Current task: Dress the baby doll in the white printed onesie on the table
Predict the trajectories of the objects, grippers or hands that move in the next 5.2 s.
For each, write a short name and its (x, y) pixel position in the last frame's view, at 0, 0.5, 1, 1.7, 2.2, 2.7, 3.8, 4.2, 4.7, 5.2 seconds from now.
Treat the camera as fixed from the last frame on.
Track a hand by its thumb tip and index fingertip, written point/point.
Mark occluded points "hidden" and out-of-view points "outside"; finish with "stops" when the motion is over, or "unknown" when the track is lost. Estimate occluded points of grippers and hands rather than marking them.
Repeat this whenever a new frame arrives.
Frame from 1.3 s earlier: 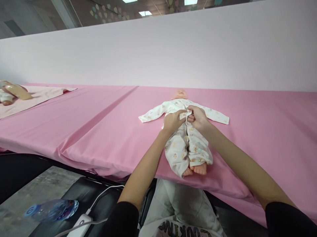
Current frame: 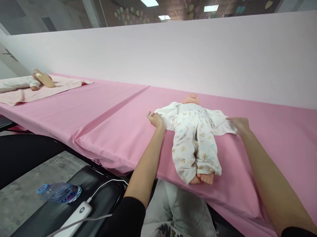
white printed baby pants: (194, 142) (194, 142) (194, 142) (194, 142) (194, 142) (194, 142) (190, 146) (192, 149) (194, 155) (197, 156)
left hand: (156, 114)/(150, 111) (179, 115)/(182, 112) (178, 115)/(178, 111) (174, 117)/(171, 109) (175, 118)/(176, 114) (175, 117)/(175, 115) (185, 116)/(182, 116) (186, 117)/(179, 122) (184, 125)/(184, 126) (194, 146)/(186, 134)

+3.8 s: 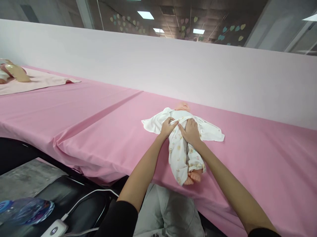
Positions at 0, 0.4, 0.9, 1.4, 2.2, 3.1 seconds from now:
white printed baby pants: (184, 149) (185, 152) (186, 157) (185, 159) (188, 165) (192, 191)
left hand: (178, 122)/(175, 123) (179, 123)/(172, 127) (177, 131)/(176, 132) (186, 150)/(179, 139) (191, 193)/(184, 150) (184, 192)/(186, 195)
right hand: (180, 124)/(187, 120) (182, 120)/(185, 118) (187, 139)/(189, 139) (185, 155)/(188, 141) (194, 180)/(195, 155) (199, 189)/(202, 188)

